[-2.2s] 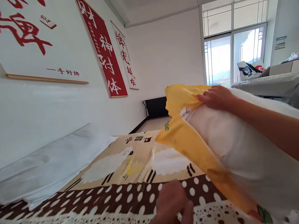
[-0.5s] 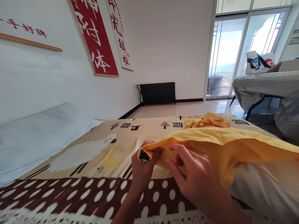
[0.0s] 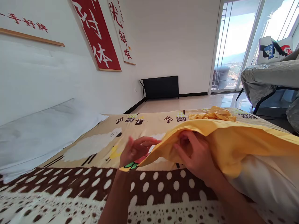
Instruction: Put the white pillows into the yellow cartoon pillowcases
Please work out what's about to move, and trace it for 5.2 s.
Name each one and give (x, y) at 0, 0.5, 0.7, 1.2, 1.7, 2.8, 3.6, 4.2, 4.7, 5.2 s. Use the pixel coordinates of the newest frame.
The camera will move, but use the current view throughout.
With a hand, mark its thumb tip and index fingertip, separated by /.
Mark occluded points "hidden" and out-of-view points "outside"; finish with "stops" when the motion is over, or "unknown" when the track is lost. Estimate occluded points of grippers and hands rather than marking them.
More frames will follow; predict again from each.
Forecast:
yellow cartoon pillowcase: (222, 142) (224, 142) (224, 143) (225, 148) (227, 150) (235, 148) (210, 150) (211, 149) (218, 157) (235, 159)
left hand: (135, 137)/(155, 142) (163, 154)/(165, 155) (161, 156)/(165, 160) (156, 161)/(160, 166) (160, 160)/(162, 162) (162, 153)/(162, 150) (150, 150)/(150, 147) (164, 163)/(166, 159) (142, 158)/(143, 160) (145, 147)/(146, 150)
right hand: (176, 145)/(178, 140) (169, 152)/(168, 140) (171, 151)/(166, 150) (167, 163)/(160, 166) (166, 164)/(164, 171) (181, 147)/(179, 145) (224, 126)/(222, 129) (224, 122)/(222, 126) (242, 127)/(240, 132) (178, 188)/(165, 185)

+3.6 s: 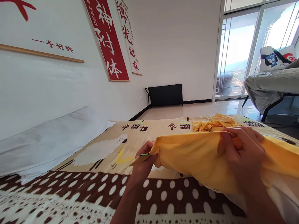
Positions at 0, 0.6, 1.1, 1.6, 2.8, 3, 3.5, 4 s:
yellow cartoon pillowcase: (210, 156) (213, 156) (218, 163) (234, 165) (233, 168) (232, 168) (231, 168) (238, 174)
left hand: (156, 155)/(155, 152) (168, 167)/(169, 164) (148, 161)/(149, 164) (151, 152)/(152, 155) (158, 173)/(155, 180) (157, 184)/(156, 177) (156, 178)/(152, 184) (150, 165)/(152, 166)
right hand: (223, 133)/(221, 136) (224, 129)/(223, 133) (240, 134)/(240, 140) (180, 190)/(168, 184) (165, 174)/(164, 178) (166, 176)/(164, 183) (163, 176)/(161, 175) (176, 159)/(178, 158)

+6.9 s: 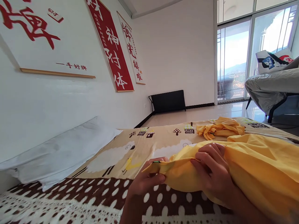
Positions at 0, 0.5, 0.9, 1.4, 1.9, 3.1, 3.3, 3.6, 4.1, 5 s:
yellow cartoon pillowcase: (245, 165) (243, 167) (242, 166) (234, 167) (230, 168) (221, 151) (205, 144) (188, 162) (185, 164) (191, 165)
white pillow: hidden hidden hidden hidden hidden (283, 212) (268, 206) (258, 197) (232, 210) (235, 212)
left hand: (163, 178)/(161, 178) (167, 160)/(170, 161) (170, 172)/(171, 172) (174, 171)/(174, 171) (174, 173)/(176, 172) (164, 170)/(164, 167) (148, 160)/(148, 159) (148, 150)/(148, 146) (135, 150)/(145, 148) (143, 154)/(149, 147)
right hand: (196, 158)/(198, 166) (182, 164)/(181, 165) (183, 169)/(181, 172) (179, 173)/(180, 179) (178, 179)/(184, 188) (153, 140)/(162, 151) (142, 133)/(152, 140) (154, 125)/(168, 131) (156, 127)/(173, 133) (166, 126)/(182, 133)

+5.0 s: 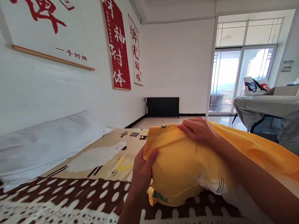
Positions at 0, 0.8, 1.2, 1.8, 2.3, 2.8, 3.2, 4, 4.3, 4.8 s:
yellow cartoon pillowcase: (199, 161) (197, 156) (183, 125) (160, 180) (165, 179) (171, 191) (164, 172) (165, 163) (166, 171) (163, 177)
white pillow: (236, 196) (292, 215) outside (235, 179) (238, 184) (253, 196) (265, 193) (241, 187) (245, 192) (240, 189)
left hand: (157, 148)/(157, 144) (156, 134)/(148, 132) (139, 89)/(129, 88) (136, 125)/(132, 126) (151, 129)/(145, 123) (184, 141)/(189, 135) (205, 142)/(205, 141) (205, 146)/(206, 146) (207, 171)/(209, 168) (209, 219)/(210, 215)
right hand: (178, 126)/(189, 133) (281, 195)/(274, 168) outside (228, 131)/(225, 134) (220, 139)/(212, 137) (210, 158)/(212, 157) (211, 175)/(210, 174) (215, 145)/(214, 142) (217, 147)/(215, 148) (218, 145)/(216, 146)

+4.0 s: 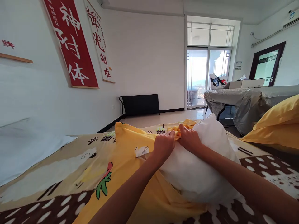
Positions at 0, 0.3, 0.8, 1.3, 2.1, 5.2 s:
yellow cartoon pillowcase: (133, 162) (135, 169) (131, 175) (136, 175) (158, 125) (161, 144)
white pillow: (199, 165) (202, 168) (199, 167) (204, 167) (233, 134) (173, 165)
left hand: (170, 138)/(172, 137) (173, 159)/(175, 156) (173, 198)/(174, 194) (177, 194)/(176, 194) (170, 127)/(168, 128) unknown
right hand: (180, 136)/(181, 133) (183, 137)/(182, 138) (183, 135)/(182, 137) (183, 136)/(183, 138) (178, 122)/(175, 129) (176, 162)/(171, 150)

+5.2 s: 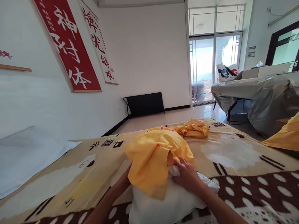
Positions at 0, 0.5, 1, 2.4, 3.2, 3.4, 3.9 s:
yellow cartoon pillowcase: (158, 154) (156, 158) (158, 160) (155, 174) (155, 210) (155, 202) (154, 191)
white pillow: (168, 196) outside stops
right hand: (177, 178)/(171, 161) (182, 166)/(177, 154) (171, 187)/(167, 183) (192, 206)/(176, 201) outside unknown

